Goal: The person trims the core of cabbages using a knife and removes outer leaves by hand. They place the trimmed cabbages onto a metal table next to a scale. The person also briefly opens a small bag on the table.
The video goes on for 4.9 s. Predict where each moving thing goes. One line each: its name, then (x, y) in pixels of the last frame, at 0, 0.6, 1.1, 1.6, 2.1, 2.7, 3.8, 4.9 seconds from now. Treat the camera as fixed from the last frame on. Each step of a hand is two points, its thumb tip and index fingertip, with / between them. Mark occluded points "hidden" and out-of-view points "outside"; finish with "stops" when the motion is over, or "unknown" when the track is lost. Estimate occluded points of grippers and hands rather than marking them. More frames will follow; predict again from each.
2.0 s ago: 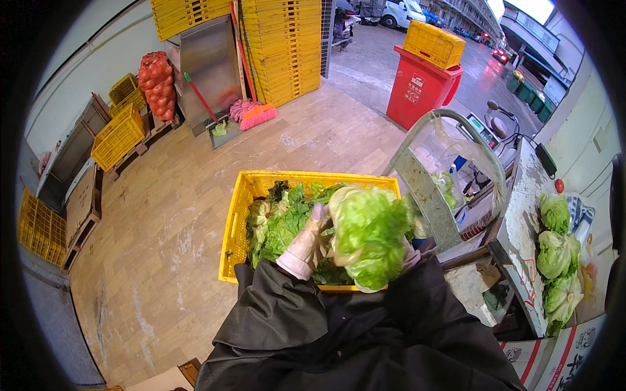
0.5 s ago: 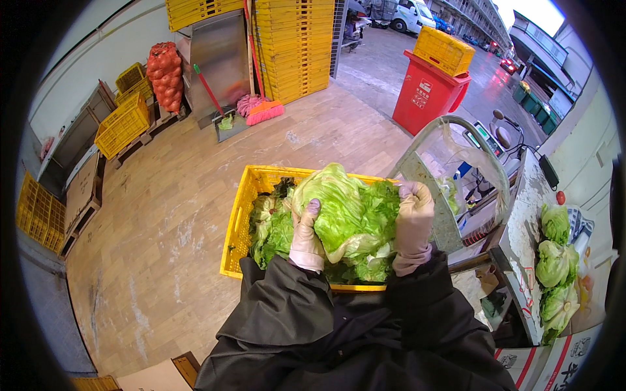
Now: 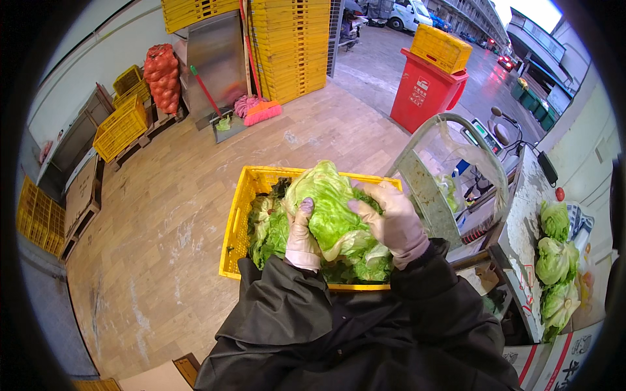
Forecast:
green lettuce head: (328, 210) (337, 210) (326, 205) (308, 201) (315, 204) (309, 201) (321, 202) (325, 205)
left hand: (307, 201)/(322, 186) (302, 206)/(324, 194) (276, 199)/(310, 189) (272, 207)/(296, 192) (270, 197)/(302, 183) (285, 204)/(310, 184) (345, 227)/(332, 195) (319, 222)/(323, 194)
right hand: (356, 205)/(360, 183) (327, 260)/(315, 248) (320, 291)/(313, 279) (338, 279)/(329, 265) (383, 203)/(386, 187) (333, 235)/(346, 216) (330, 228)/(341, 206) (334, 230)/(343, 209)

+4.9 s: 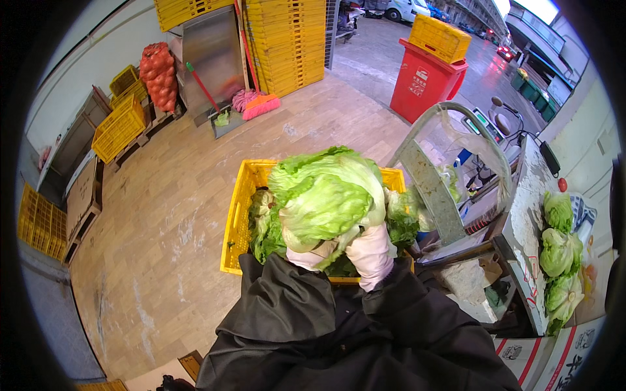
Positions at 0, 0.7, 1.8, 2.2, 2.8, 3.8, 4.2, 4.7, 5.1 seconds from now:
green lettuce head: (326, 197) (323, 197) (314, 197) (321, 197) (286, 218) (389, 207) (377, 218) (355, 256) (348, 278)
left hand: (320, 215)/(324, 186) (264, 194)/(301, 171) (260, 189)/(290, 166) (273, 186)/(303, 166) (269, 184)/(304, 168) (349, 225)/(348, 194) (364, 229)/(348, 200) (344, 260)/(342, 239) (338, 245)/(342, 243)
right hand: (335, 223)/(344, 201) (413, 205)/(383, 193) (456, 195)/(456, 218) (485, 176)/(474, 175) (453, 187)/(441, 169) (397, 211)/(388, 197) (360, 228)/(361, 199) (403, 240)/(406, 225) (354, 271)/(352, 257)

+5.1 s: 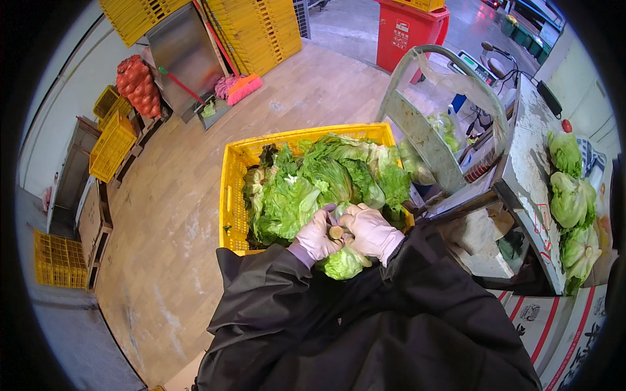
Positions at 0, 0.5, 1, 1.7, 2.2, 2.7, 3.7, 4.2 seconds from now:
green lettuce head: (343, 244) (339, 242) (332, 232) (241, 211) (282, 223) (344, 235) (344, 249) (345, 249)
left hand: (329, 212)/(334, 209) (330, 225)/(328, 215) (314, 224)/(311, 214) (177, 197)/(211, 175) (250, 215)/(262, 197) (339, 235)/(328, 221) (327, 245)/(332, 233) (332, 243)/(331, 236)
right hand: (346, 237)/(342, 223) (351, 223)/(351, 216) (380, 191)/(375, 188) (395, 133)/(391, 125) (375, 179)/(352, 192) (376, 205)/(370, 199) (337, 242)/(337, 233) (338, 240)/(339, 233)

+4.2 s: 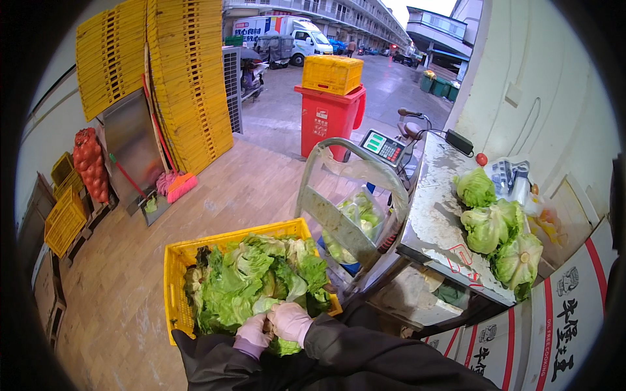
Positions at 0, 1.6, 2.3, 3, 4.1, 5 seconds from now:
green lettuce head: (282, 332) (277, 324) (293, 345) (281, 349) (258, 336) (267, 340)
left hand: (270, 329)/(268, 322) (268, 324)/(260, 319) (271, 332)/(272, 315) (263, 330)/(292, 325) (250, 317)/(265, 311) (270, 323)/(276, 311)
right hand: (273, 325)/(273, 319) (291, 304)/(291, 305) (251, 306)/(250, 308) (264, 248)/(259, 259) (424, 173)/(402, 168) (260, 337)/(267, 317)

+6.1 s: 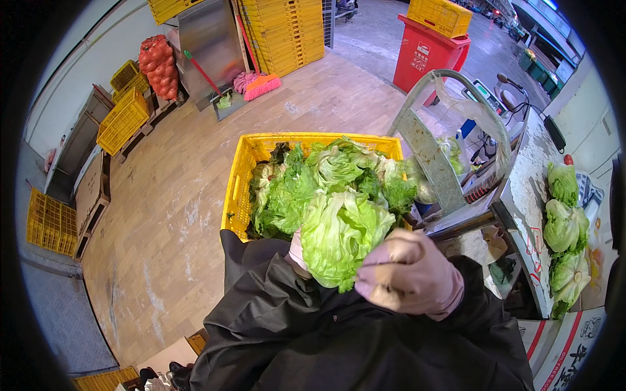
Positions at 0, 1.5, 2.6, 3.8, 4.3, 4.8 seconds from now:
green lettuce head: (342, 239) (343, 259) (345, 243) (348, 241) stops
dark-bladed knife: hidden hidden hidden (396, 194) (421, 223) (362, 250)
left hand: (333, 224)/(356, 214) (328, 227)/(334, 228) (320, 235)/(301, 221) (345, 249)/(315, 225) (348, 254)/(313, 225) (353, 254)/(310, 231)
right hand: (361, 287)/(370, 280) (363, 247)/(348, 213) (363, 239)/(362, 228) (395, 200)/(405, 179) (419, 234)/(417, 210) (389, 272)/(385, 248)

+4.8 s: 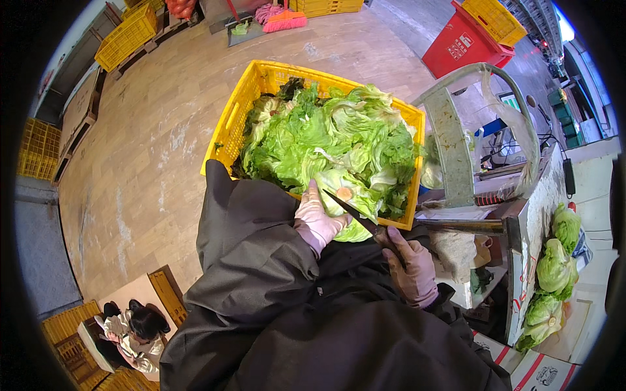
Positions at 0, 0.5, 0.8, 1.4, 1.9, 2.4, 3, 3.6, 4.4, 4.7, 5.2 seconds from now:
dark-bladed knife: (364, 221) (356, 209) (347, 200) (351, 204) (359, 189) (363, 219) (363, 211) (358, 196) (354, 211) (345, 203) (352, 205)
left hand: (348, 220)/(307, 182) (348, 218)/(310, 180) (351, 220)/(310, 180) (348, 215)/(309, 184) (349, 213)/(313, 183) (349, 214)/(316, 182) (346, 211)/(310, 180) (348, 212)/(313, 179) (348, 213)/(313, 181) (336, 185)/(324, 184) (351, 211)/(311, 182)
right hand: (386, 253)/(391, 226) (374, 236)/(377, 212) (365, 223)/(367, 201) (370, 229)/(372, 207) (377, 219)/(383, 195) (384, 246)/(389, 221) (385, 235)/(388, 210) (374, 224)/(382, 201) (376, 231)/(378, 212) (364, 225)/(368, 207) (375, 231)/(380, 210)

